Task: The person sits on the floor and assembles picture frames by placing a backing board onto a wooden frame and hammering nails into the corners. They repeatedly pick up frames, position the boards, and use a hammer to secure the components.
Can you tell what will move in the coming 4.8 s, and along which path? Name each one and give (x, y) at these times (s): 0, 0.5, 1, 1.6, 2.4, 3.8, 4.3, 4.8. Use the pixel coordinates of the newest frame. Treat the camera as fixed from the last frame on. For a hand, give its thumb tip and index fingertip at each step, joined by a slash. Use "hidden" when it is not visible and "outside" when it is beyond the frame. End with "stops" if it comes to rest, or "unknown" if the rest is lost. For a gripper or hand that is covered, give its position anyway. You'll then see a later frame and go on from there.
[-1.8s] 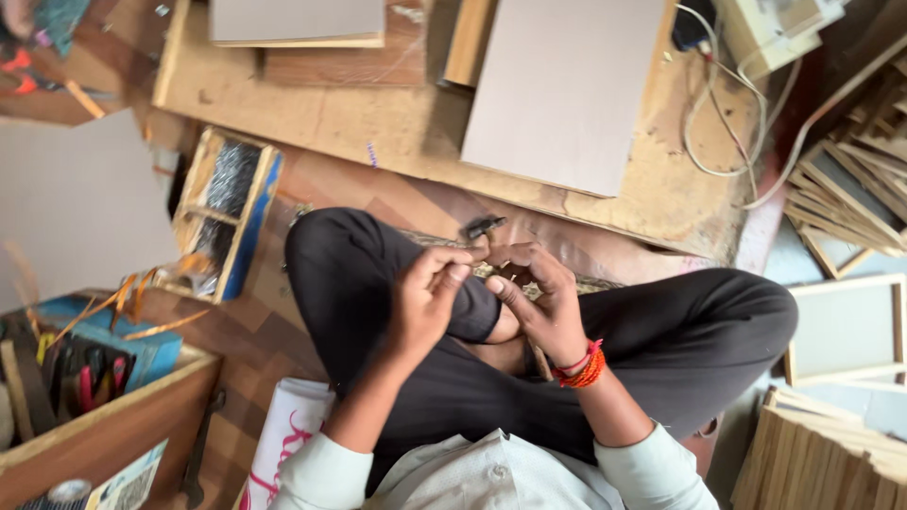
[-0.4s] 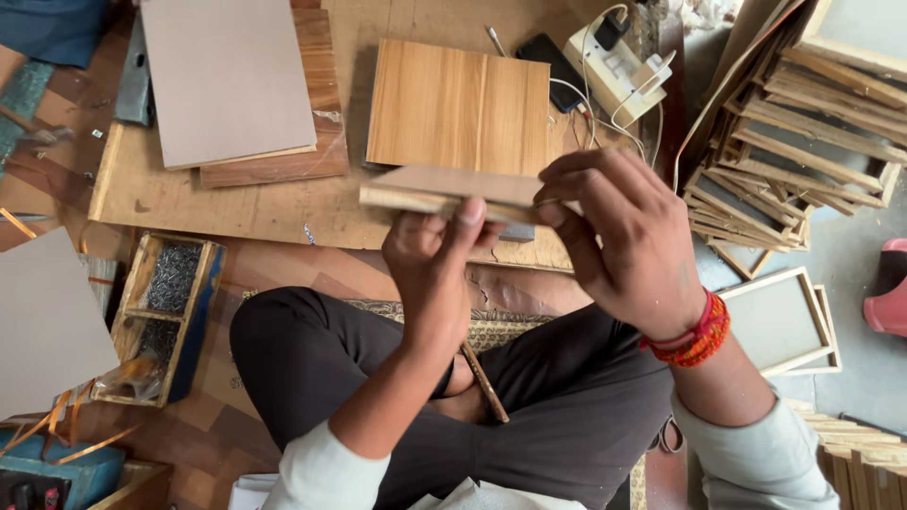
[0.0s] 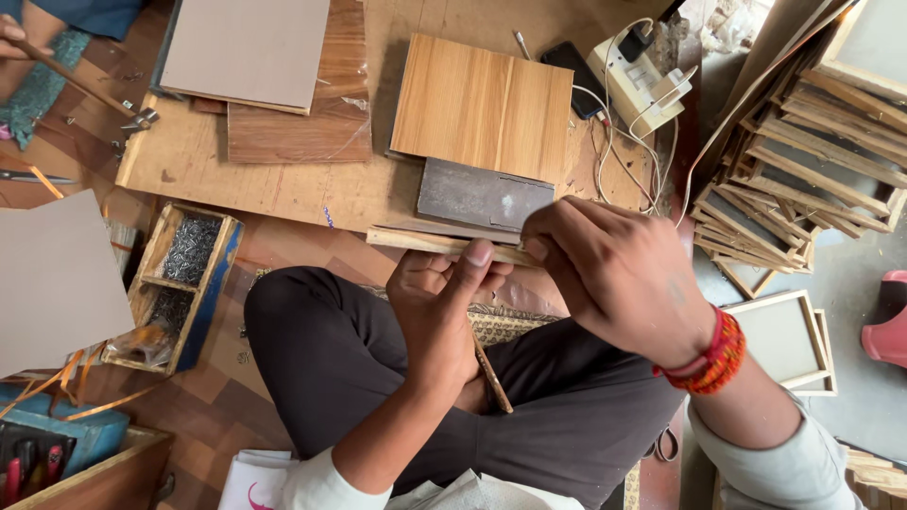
wooden frame with grey backing board: (461, 244) (471, 217) (485, 204) (509, 88) (485, 115) stops
hammer with wooden handle: (485, 363) (485, 363) (485, 363) (485, 363) (485, 363) (581, 203) (601, 196) (562, 211)
left hand: (482, 248)/(476, 243) (483, 217)/(481, 213) (454, 207)/(455, 202) (197, 269)/(197, 255) (195, 230)/(189, 235) (508, 191)/(502, 187) (495, 191)/(511, 148) (495, 191)/(513, 141)
right hand: (541, 245)/(547, 241) (514, 230)/(525, 207) (537, 213)/(537, 157) (579, 151)/(573, 133) (526, 208)/(517, 188) (559, 294)/(566, 259) (577, 290)/(591, 259) (558, 298)/(566, 261)

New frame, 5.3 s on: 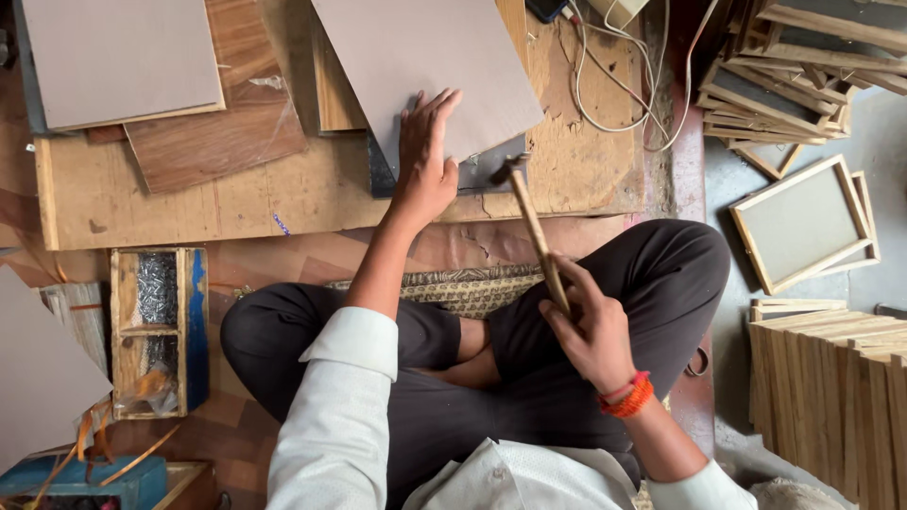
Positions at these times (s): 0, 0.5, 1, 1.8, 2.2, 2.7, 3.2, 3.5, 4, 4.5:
wooden frame with grey backing board: (425, 68) (412, 64) (392, 102) (363, 92) (401, 93) stops
hammer with wooden handle: (539, 241) (552, 259) (497, 256) (497, 256) (497, 256) (531, 243) (589, 202) (543, 203) (590, 184) (539, 201)
left hand: (447, 155)/(454, 93) (433, 183)/(451, 178) (329, 169)/(276, 130) (174, 300)/(172, 283) (169, 297)/(164, 296) (264, 193)/(265, 184) (483, 146)/(475, 144) (481, 146)/(474, 145) (470, 143)/(480, 130) (464, 146)/(482, 117)
right hand: (548, 303)/(559, 250) (542, 195)/(547, 156) (462, 233)/(446, 206) (480, 145)/(494, 112) (499, 181)/(503, 129) (494, 296)/(502, 286) (578, 281)/(602, 232) (566, 270)/(566, 229) (575, 265)/(593, 237) (561, 280)/(558, 240)

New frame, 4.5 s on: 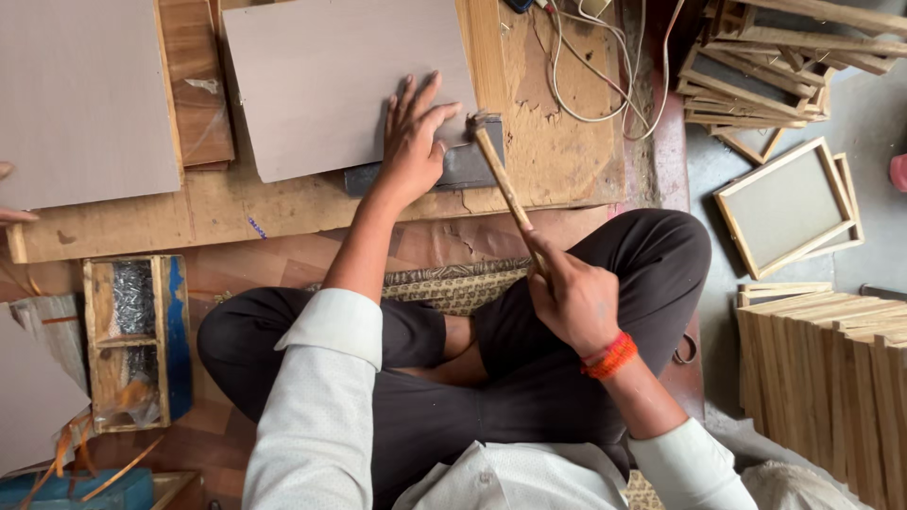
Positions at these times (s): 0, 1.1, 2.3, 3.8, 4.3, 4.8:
wooden frame with grey backing board: (350, 82) (350, 82) (350, 82) (350, 82) (350, 82) (367, 102)
hammer with wooden handle: (507, 195) (481, 194) (482, 201) (481, 202) (504, 197) (554, 251)
left hand: (440, 141)/(456, 111) (305, 194)/(298, 176) (156, 234)/(147, 233) (408, 156)/(405, 105) (411, 153)/(395, 88) (405, 160)/(418, 156)
right hand: (539, 275)/(534, 234) (502, 271)/(503, 218) (504, 273)/(512, 216) (512, 279)/(509, 236) (516, 276)/(519, 245) (556, 298)/(560, 251)

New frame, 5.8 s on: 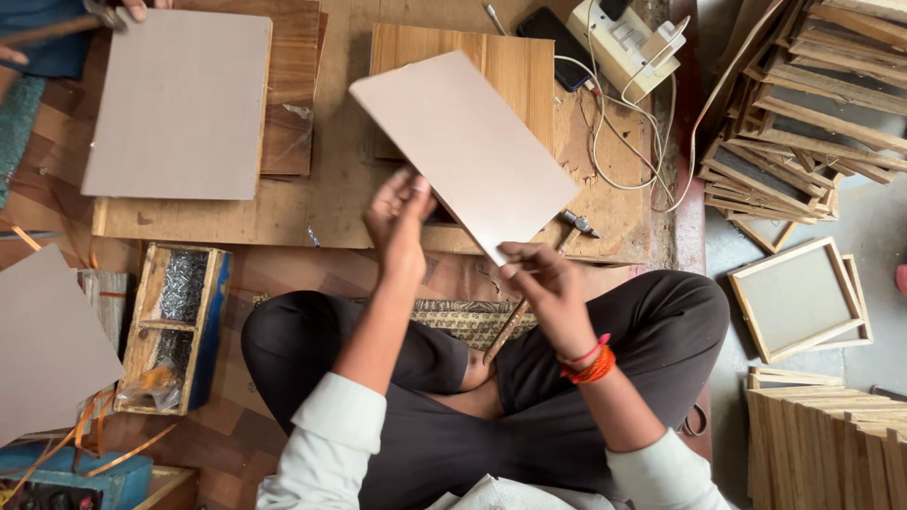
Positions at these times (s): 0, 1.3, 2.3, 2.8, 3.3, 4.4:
wooden frame with grey backing board: (465, 153) (456, 127) stops
hammer with wooden handle: (527, 290) (547, 285) (566, 285) (538, 260) (512, 243) (504, 242)
left hand: (422, 181)/(415, 173) (188, 309)/(189, 296) (201, 252)/(198, 251) (455, 190)/(448, 192) (462, 201)/(451, 202) (443, 202)/(446, 168)
right hand: (505, 268)/(503, 246) (523, 310)/(529, 301) (553, 302)/(549, 291) (545, 323)/(561, 280) (533, 303)/(532, 273) (529, 308)/(531, 280)

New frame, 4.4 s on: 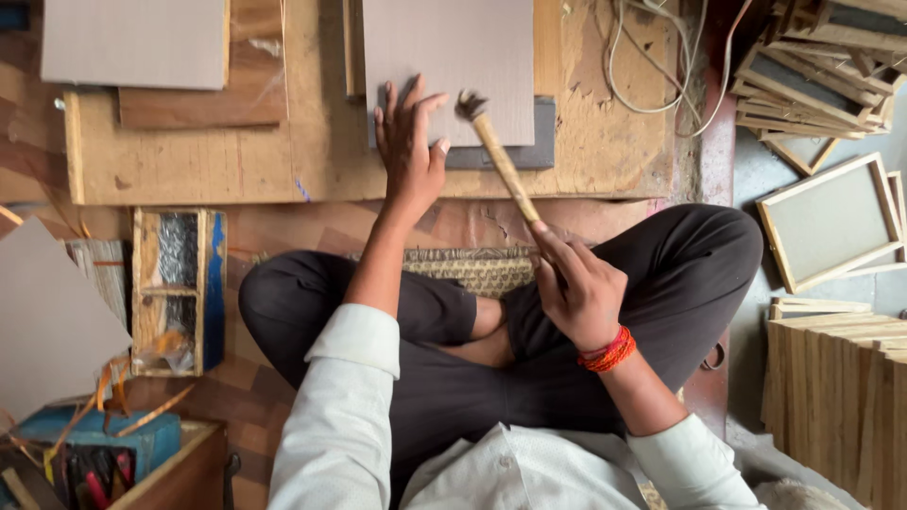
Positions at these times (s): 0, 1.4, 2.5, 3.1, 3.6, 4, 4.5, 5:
wooden frame with grey backing board: (449, 54) (445, 41) (853, 222) (834, 223) stops
hammer with wooden handle: (510, 181) (486, 281) (494, 300) stops
empty wooden frame: hidden hidden hidden hidden outside outside (637, 206) (560, 206)
left hand: (442, 140)/(442, 100) (382, 128)/(367, 113) (398, 211)/(405, 206) (406, 227)/(409, 224) (359, 184)/(358, 177) (367, 194)/(371, 181) (453, 188)/(459, 164) (382, 193)/(379, 183)
right hand: (540, 252)/(541, 222) (493, 307)/(485, 272) (860, 309)/(845, 304) (796, 228)/(788, 220) outside outside (584, 353)/(552, 322) (753, 274)/(754, 238)

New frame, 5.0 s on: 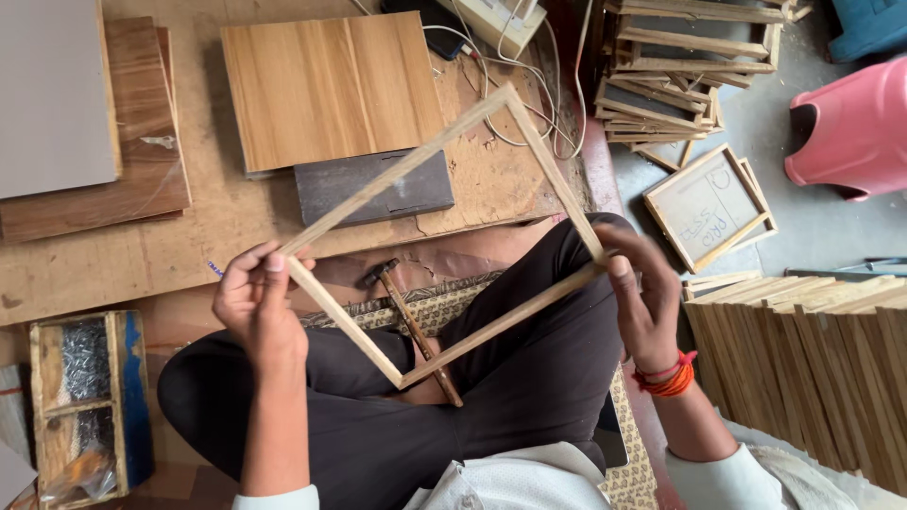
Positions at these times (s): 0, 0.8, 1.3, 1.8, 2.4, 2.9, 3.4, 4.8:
hammer with wooden handle: (418, 337) (418, 337) (415, 322) (445, 227) (411, 207) (412, 221) (437, 270) (406, 336)
empty wooden frame: (446, 234) (367, 223) (273, 118) (257, 121) (267, 123) (263, 117) (294, 117) (348, 125)
left hand: (277, 255)/(275, 246) (193, 267)/(203, 246) (364, 193)/(370, 173) (242, 214)/(192, 218) (249, 192)/(211, 186) (252, 190)/(214, 185) (248, 179)/(212, 161) (217, 218)/(196, 206)
right hand: (612, 259)/(607, 229) (536, 263)/(535, 231) (423, 360)/(404, 304) (468, 292)/(468, 246) (432, 269)/(429, 236) (442, 272)/(433, 246) (462, 330)/(450, 287) (449, 204)/(448, 171)

